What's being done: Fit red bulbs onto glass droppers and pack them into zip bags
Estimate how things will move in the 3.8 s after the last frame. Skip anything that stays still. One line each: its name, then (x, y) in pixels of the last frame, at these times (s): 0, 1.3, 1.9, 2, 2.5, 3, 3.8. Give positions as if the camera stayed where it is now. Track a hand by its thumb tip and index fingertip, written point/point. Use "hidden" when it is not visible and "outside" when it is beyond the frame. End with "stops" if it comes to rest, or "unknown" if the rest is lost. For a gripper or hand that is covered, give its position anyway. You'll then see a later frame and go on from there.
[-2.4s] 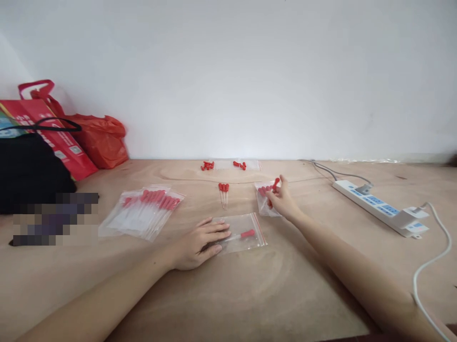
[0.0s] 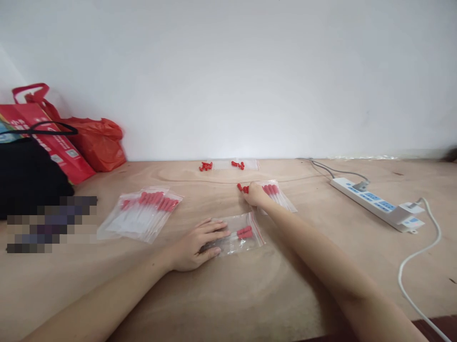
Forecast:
glass dropper with red bulb: (248, 193) (244, 225) (238, 231) stops
glass dropper with red bulb: (242, 191) (225, 205) (225, 205) (217, 215) (243, 180) (272, 207) (247, 223)
right hand: (241, 195)/(242, 191) (252, 220)/(248, 222) (234, 209)/(235, 205) (224, 214)/(225, 206) (238, 183)/(235, 182) (280, 198)/(284, 199) (250, 222)/(254, 221)

